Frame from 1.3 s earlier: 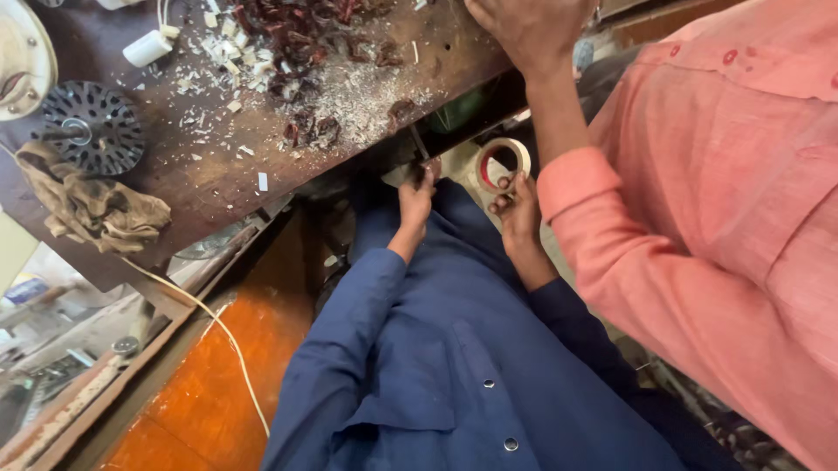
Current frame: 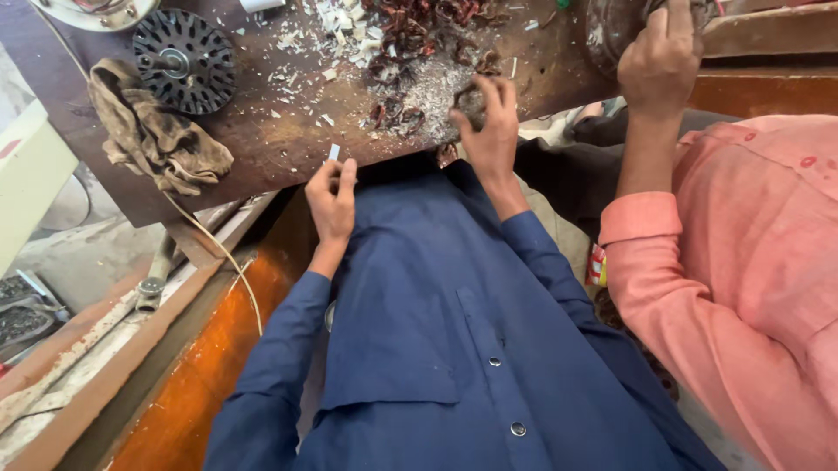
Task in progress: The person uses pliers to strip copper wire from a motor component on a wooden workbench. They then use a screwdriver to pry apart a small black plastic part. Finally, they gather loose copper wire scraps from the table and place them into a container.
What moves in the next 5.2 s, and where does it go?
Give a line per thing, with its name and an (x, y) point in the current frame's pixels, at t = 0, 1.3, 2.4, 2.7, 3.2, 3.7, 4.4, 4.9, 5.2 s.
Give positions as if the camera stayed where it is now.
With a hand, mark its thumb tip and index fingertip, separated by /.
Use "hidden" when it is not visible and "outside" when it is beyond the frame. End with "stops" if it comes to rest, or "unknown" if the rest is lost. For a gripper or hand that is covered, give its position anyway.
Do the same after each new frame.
bunch of copper wire scraps: (426, 37) outside outside outside outside outside outside outside outside
small black plastic part: hidden hidden outside outside outside outside (277, 14) hidden hidden
left hand: (356, 156)/(356, 172) outside outside outside outside outside outside/(278, 1) outside outside
right hand: (452, 114)/(476, 77) outside outside outside outside outside outside outside outside

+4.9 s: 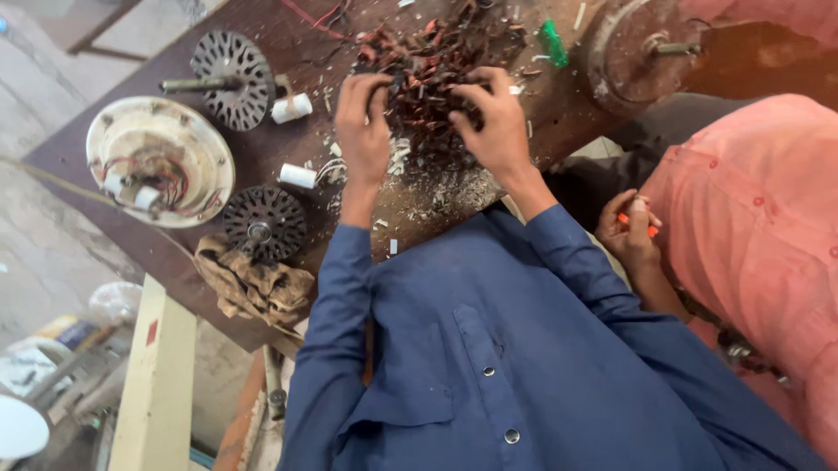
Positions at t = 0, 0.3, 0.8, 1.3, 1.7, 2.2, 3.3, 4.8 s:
bunch of copper wire scraps: (427, 79) (457, 84) (445, 90) (427, 103) (432, 102) (437, 113) (488, 88) (587, 250)
small black plastic part: hidden hidden hidden hidden (363, 211) (355, 213) (343, 220) hidden
left hand: (382, 90)/(386, 79) (434, 60)/(414, 26) (434, 65)/(426, 43) (419, 81)/(407, 60) (376, 195)/(372, 206) (362, 194)/(362, 210) (347, 197)/(353, 212) (511, 215)/(581, 222)
right hand: (454, 115)/(459, 89) (455, 97)/(500, 32) (422, 146)/(462, 41) (404, 137)/(421, 50) (404, 123)/(419, 63) (418, 117)/(426, 80) (474, 91)/(494, 68) (611, 307)/(641, 253)

